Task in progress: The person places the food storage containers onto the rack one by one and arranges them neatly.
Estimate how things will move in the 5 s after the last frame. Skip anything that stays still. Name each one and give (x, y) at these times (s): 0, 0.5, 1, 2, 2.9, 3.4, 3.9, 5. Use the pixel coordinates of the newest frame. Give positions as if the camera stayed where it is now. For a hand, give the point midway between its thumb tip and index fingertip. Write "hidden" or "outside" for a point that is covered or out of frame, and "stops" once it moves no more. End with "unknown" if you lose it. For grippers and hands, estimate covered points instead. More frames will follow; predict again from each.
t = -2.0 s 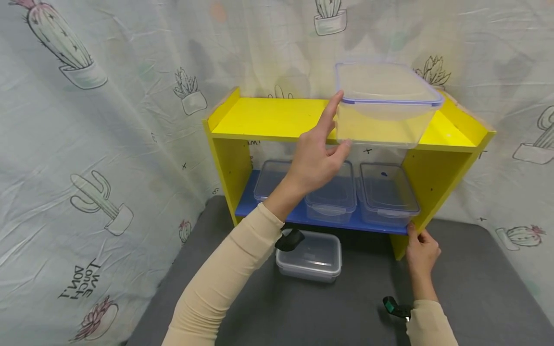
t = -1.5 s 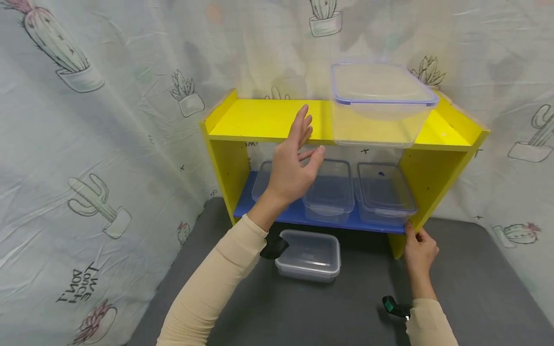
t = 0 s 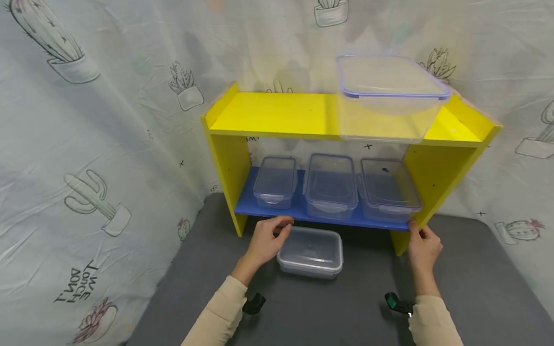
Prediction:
clear container with white-rimmed lid: (311, 252) (311, 252) (311, 252) (306, 257) (306, 264) (306, 263) (307, 265) (297, 256)
left hand: (290, 224) (284, 229) (278, 234) (280, 248) (278, 250) (277, 252) (276, 251) (263, 247)

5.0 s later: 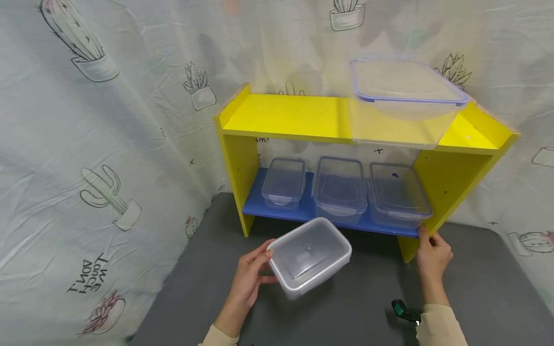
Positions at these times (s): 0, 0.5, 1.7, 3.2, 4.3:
clear container with white-rimmed lid: (309, 258) (304, 244) (262, 193) (269, 130) (274, 102)
left hand: (271, 248) (261, 241) (216, 219) (227, 158) (232, 119)

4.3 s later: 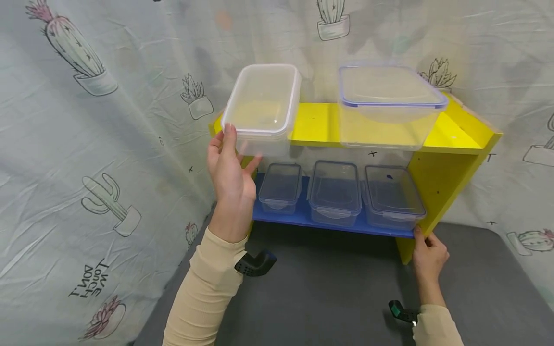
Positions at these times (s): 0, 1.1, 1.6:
left hand: (224, 125) (257, 126) unknown

